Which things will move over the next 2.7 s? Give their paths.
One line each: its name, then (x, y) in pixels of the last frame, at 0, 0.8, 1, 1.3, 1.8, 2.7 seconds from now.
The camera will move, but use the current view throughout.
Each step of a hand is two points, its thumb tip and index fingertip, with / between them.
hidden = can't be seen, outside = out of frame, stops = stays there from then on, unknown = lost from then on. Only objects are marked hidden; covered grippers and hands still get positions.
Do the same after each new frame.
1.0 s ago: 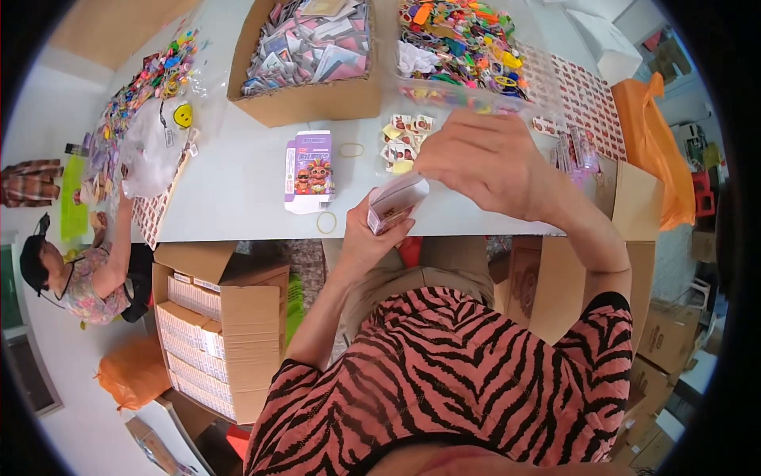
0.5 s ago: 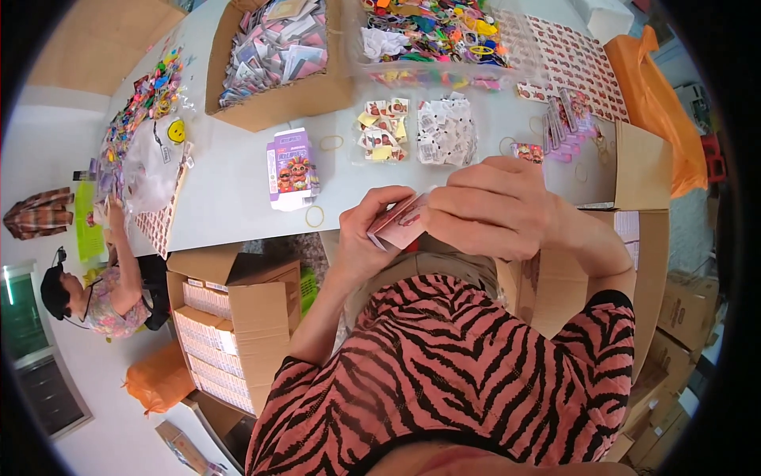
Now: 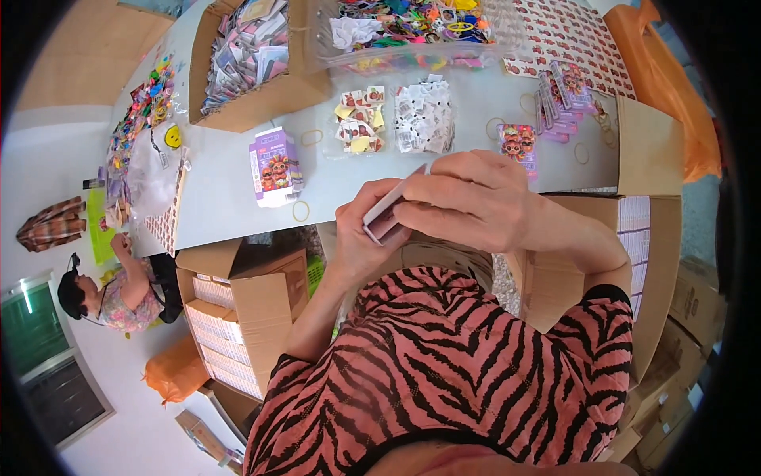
small purple printed toy box: (390, 212) (403, 228) (401, 235) (389, 247) (379, 245) (377, 247)
left hand: (412, 222)/(402, 184) (430, 238)/(422, 206) (430, 246)/(422, 214) (418, 253)/(409, 224) (405, 264)/(401, 242) (401, 268)/(397, 242)
right hand: (426, 218)/(409, 204) (442, 222)/(428, 212) (437, 230)/(419, 221) (418, 248)/(397, 234) (440, 124)/(427, 110) (420, 113)/(412, 104)

